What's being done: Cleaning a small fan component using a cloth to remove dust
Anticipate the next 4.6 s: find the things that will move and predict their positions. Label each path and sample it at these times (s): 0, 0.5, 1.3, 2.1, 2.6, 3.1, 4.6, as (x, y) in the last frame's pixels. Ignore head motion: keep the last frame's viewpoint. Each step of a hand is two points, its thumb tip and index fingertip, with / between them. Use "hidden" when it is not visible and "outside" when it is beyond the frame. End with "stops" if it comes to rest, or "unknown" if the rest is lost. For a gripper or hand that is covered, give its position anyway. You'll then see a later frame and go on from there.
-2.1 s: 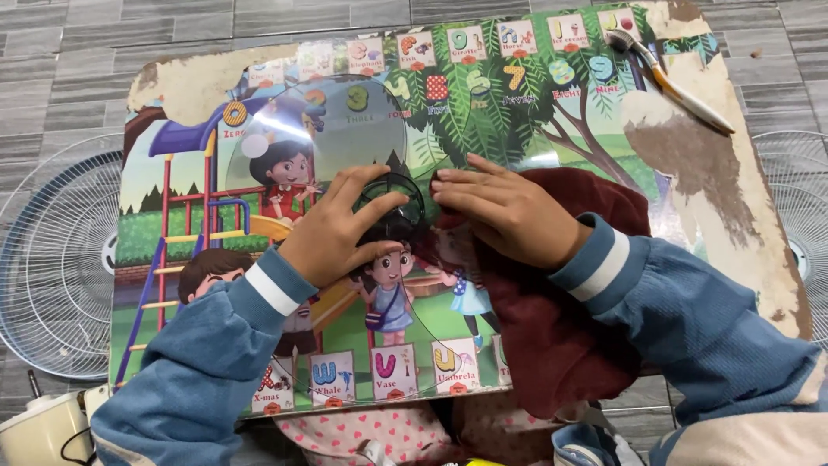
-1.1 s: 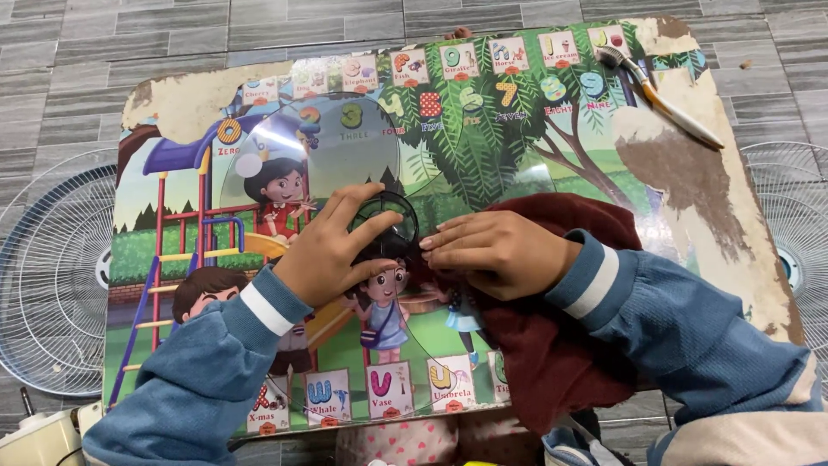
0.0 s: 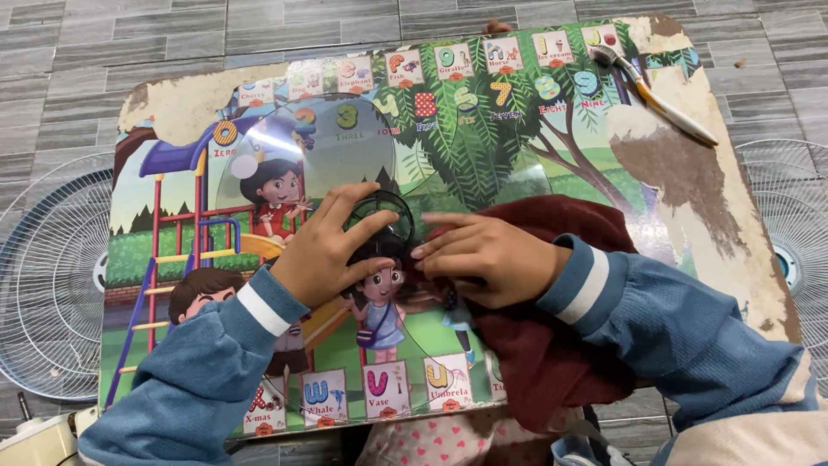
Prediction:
maroon cloth: (554, 311) (543, 310) (530, 300) (526, 324) (538, 290) (553, 326) (525, 307)
right hand: (448, 274)/(422, 268) (421, 268)/(415, 279) (431, 198)/(407, 199) (409, 301)/(398, 297) (445, 201)/(420, 186) (446, 299)/(424, 280) (394, 259)/(388, 171)

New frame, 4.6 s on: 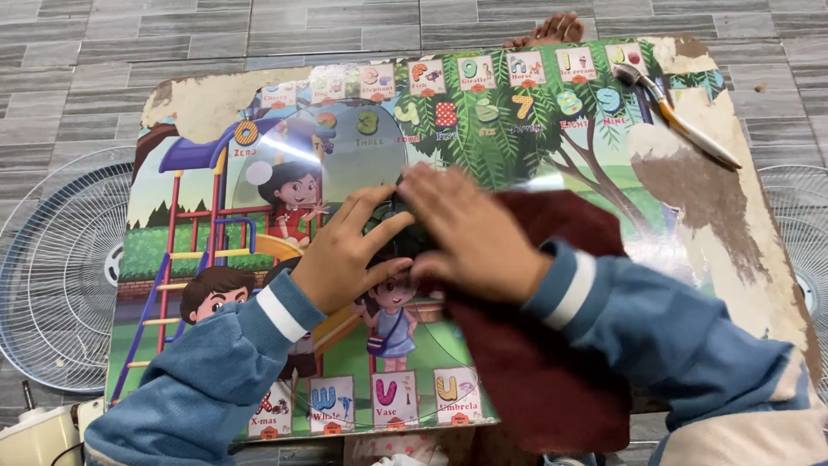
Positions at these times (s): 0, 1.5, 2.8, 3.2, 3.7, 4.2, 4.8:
maroon cloth: (543, 317) (528, 256) (540, 238) (561, 272) (578, 343) (535, 306) (524, 320)
right hand: (412, 262)/(412, 173) (435, 181)/(440, 173) (489, 106)/(498, 103) (521, 142)/(534, 129) (510, 224)/(520, 180) (433, 265)/(437, 170) (418, 277)/(428, 185)

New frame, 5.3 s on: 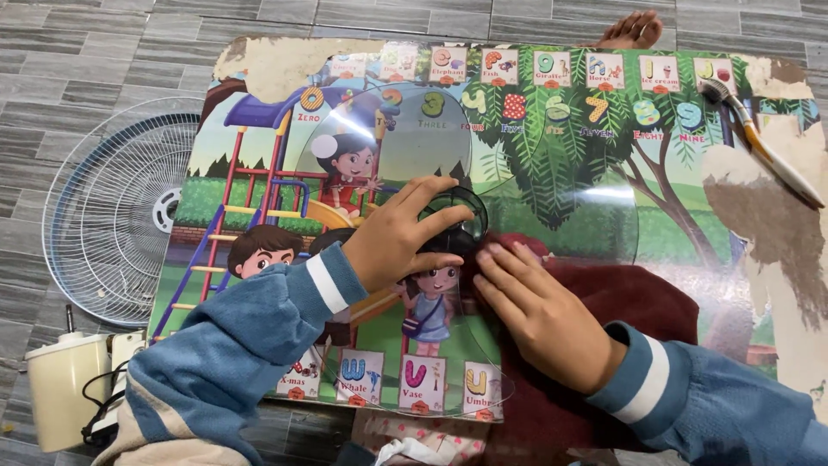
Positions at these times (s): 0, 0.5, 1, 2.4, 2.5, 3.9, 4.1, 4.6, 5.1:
maroon cloth: (589, 343) (589, 351) (645, 364) (608, 365) (626, 369) (590, 269) (576, 305) (585, 271) (569, 317)
right hand: (496, 314)/(477, 276) (504, 321)/(468, 296) (600, 345)/(587, 347) (538, 333)/(503, 312) (573, 339)/(538, 330) (504, 206)/(530, 115) (480, 248)/(481, 159) (518, 198)/(546, 117) (480, 264)/(491, 167)

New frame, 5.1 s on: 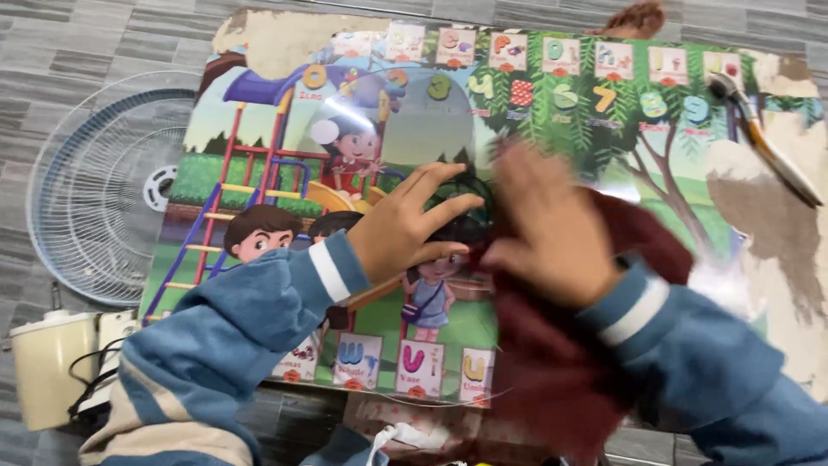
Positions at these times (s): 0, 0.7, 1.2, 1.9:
maroon cloth: (576, 304) (593, 268) (623, 278) (619, 311)
right hand: (489, 250)/(505, 154) (531, 180)/(583, 113) (544, 201)/(608, 132) (490, 290)/(542, 192)

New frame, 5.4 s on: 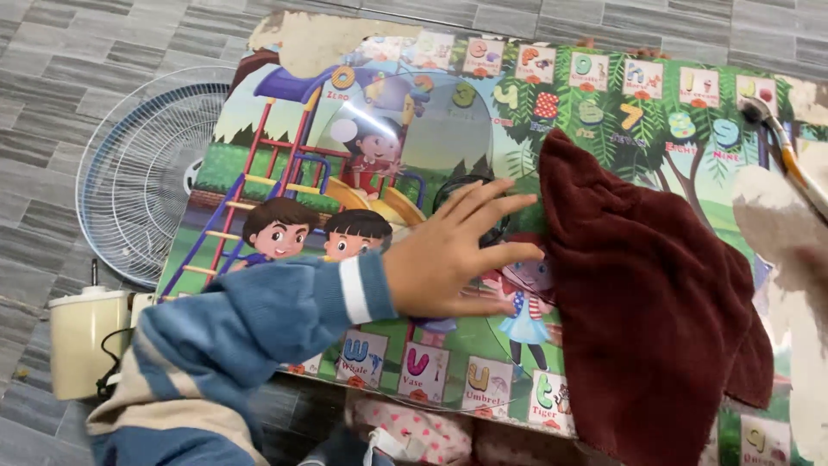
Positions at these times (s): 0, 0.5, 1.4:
maroon cloth: (647, 291) (654, 320) (614, 355)
left hand: (509, 302)/(535, 247) (498, 274)/(505, 238) (284, 275)/(285, 263)
right hand: (733, 247)/(782, 174) (538, 232)/(565, 165) (502, 282)/(492, 219)

